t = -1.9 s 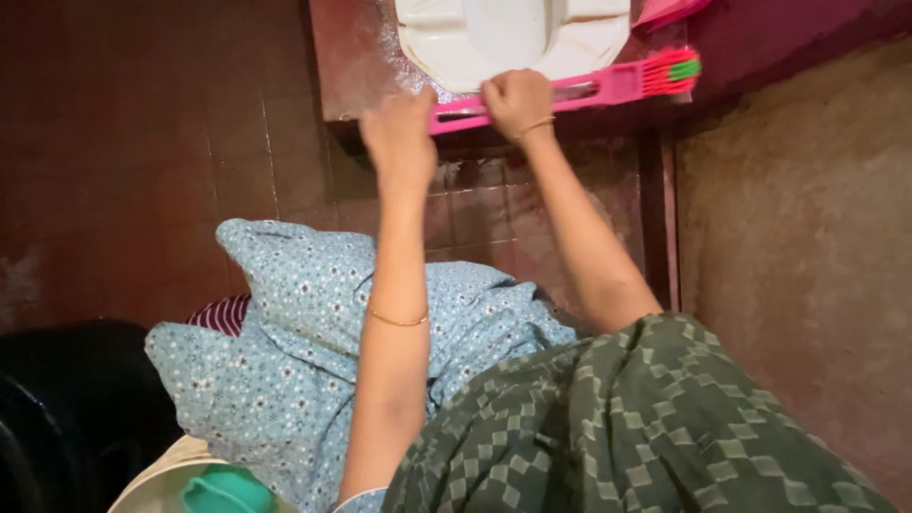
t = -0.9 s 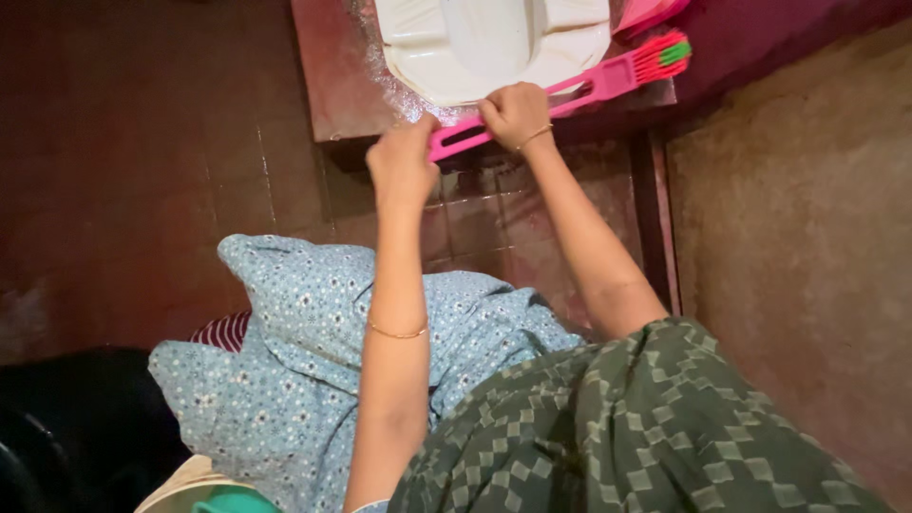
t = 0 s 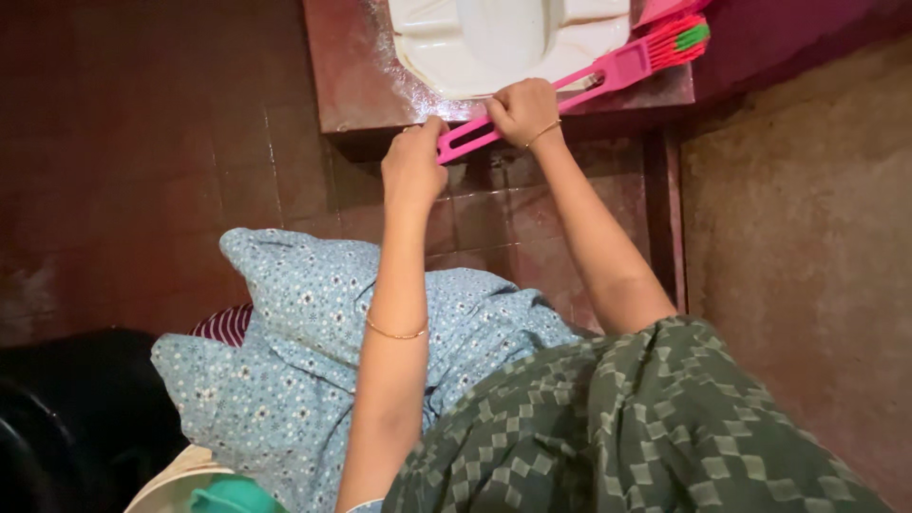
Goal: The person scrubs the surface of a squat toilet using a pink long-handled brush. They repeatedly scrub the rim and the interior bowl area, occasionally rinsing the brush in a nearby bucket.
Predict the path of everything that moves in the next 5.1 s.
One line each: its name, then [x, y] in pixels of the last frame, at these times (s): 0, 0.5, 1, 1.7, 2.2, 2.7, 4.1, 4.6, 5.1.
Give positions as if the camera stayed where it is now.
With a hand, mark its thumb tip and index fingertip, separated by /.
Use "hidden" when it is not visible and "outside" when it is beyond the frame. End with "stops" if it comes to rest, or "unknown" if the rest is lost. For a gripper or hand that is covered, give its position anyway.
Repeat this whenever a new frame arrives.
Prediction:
pink long-handled toilet brush: [567, 93] [424, 140] [559, 109] [432, 133] [553, 106] [417, 139] [520, 97] [463, 123] [528, 105]
left hand: [434, 157]/[443, 132] [253, 135]/[253, 159] [443, 146]/[433, 135] [251, 140]/[261, 167] [427, 122]/[418, 126] [219, 155]/[235, 184] [393, 113]/[387, 118] [295, 119]/[297, 131] [401, 114]/[394, 121]
right hand: [488, 100]/[501, 113] [345, 139]/[365, 154] [485, 111]/[499, 122] [349, 134]/[371, 146] [480, 101]/[491, 116] [335, 147]/[354, 159] [449, 88]/[456, 104] [394, 117]/[406, 128] [460, 95]/[467, 111]

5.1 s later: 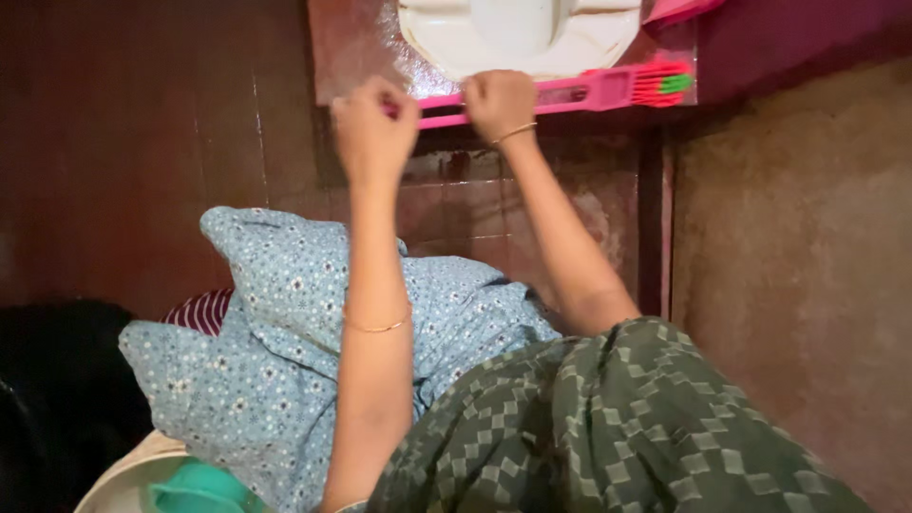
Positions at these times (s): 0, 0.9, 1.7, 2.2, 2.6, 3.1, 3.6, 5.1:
pink long-handled toilet brush: [539, 97] [495, 80] [517, 100] [447, 109] [486, 103] [490, 109] [495, 101] [448, 109]
left hand: [405, 97]/[397, 104] [363, 95]/[352, 97] [365, 93]/[361, 100] [259, 99]/[266, 128] [329, 95]/[329, 109] [322, 91]/[322, 101] [338, 92]/[329, 107] [287, 98]/[273, 114]
right hand: [467, 80]/[473, 98] [422, 73]/[439, 85] [446, 91]/[461, 108] [370, 98]/[386, 113] [409, 90]/[423, 104] [422, 94]/[431, 107] [415, 90]/[428, 104] [363, 103]/[376, 121]

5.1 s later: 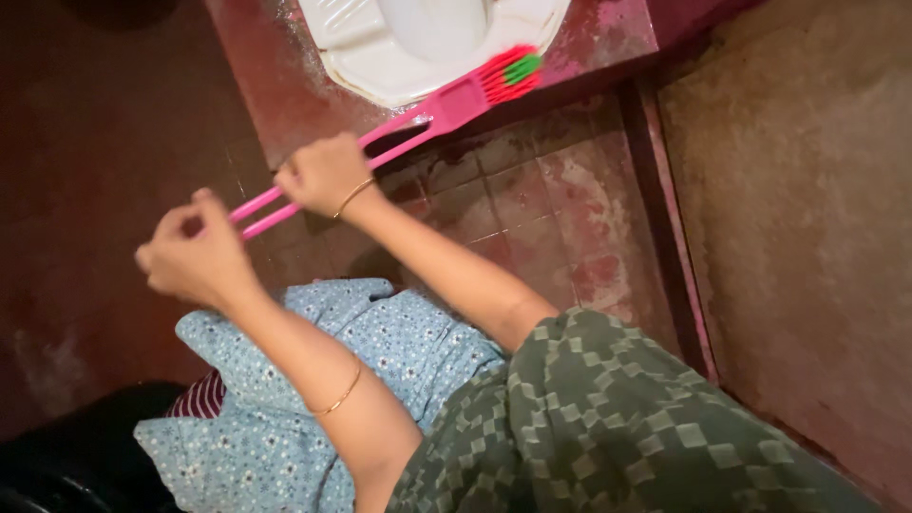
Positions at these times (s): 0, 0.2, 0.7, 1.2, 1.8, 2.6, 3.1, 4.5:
pink long-handled toilet brush: [370, 150] [368, 152] [495, 92] [356, 152] [396, 129] [425, 104] [259, 148] [392, 115]
left hand: [206, 196]/[200, 213] [199, 199]/[197, 221] [368, 159]/[351, 151] [186, 213]/[188, 234] [232, 181]/[216, 192] [306, 190]/[288, 173] [124, 232]/[128, 214] [264, 157]/[279, 128]
right hand: [284, 172]/[307, 182] [282, 170]/[306, 181] [418, 109]/[434, 118] [271, 178]/[300, 183] [316, 139]/[343, 145] [347, 115]/[371, 123] [177, 161]/[206, 173] [329, 99]/[352, 116]

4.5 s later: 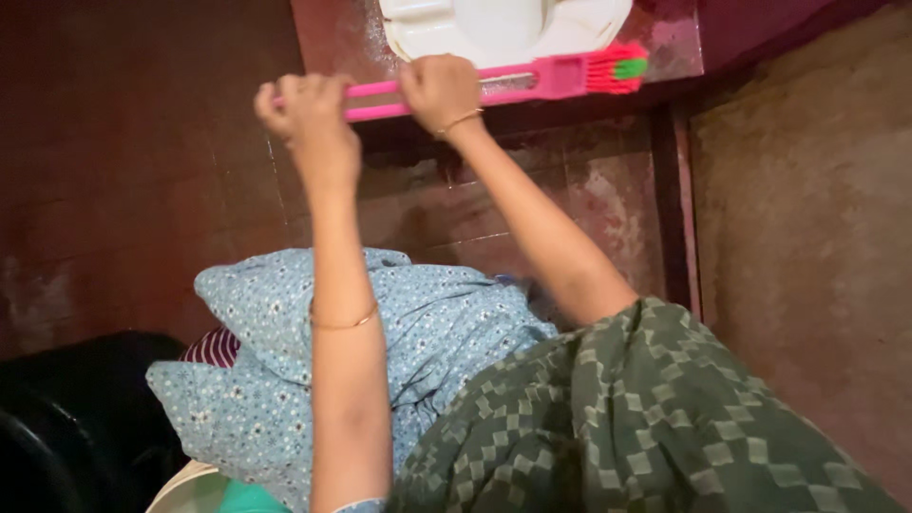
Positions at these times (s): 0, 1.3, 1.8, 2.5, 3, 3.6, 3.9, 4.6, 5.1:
pink long-handled toilet brush: [456, 90] [549, 91] [405, 101] [524, 85] [371, 108] [517, 81] [400, 103] [544, 83] [318, 135]
left hand: [326, 109]/[347, 82] [412, 118]/[430, 102] [261, 122]/[273, 120] [392, 110]/[402, 98] [230, 140]/[242, 127] [379, 102]/[396, 87] [252, 137]/[264, 125] [415, 111]/[424, 104] [192, 202]/[197, 186]
right hand: [396, 64]/[412, 86] [477, 81]/[488, 98] [326, 95]/[348, 112] [453, 71]/[465, 90] [298, 103]/[322, 121] [444, 67]/[457, 88] [316, 98]/[341, 115] [472, 76]/[480, 93] [244, 148]/[274, 160]

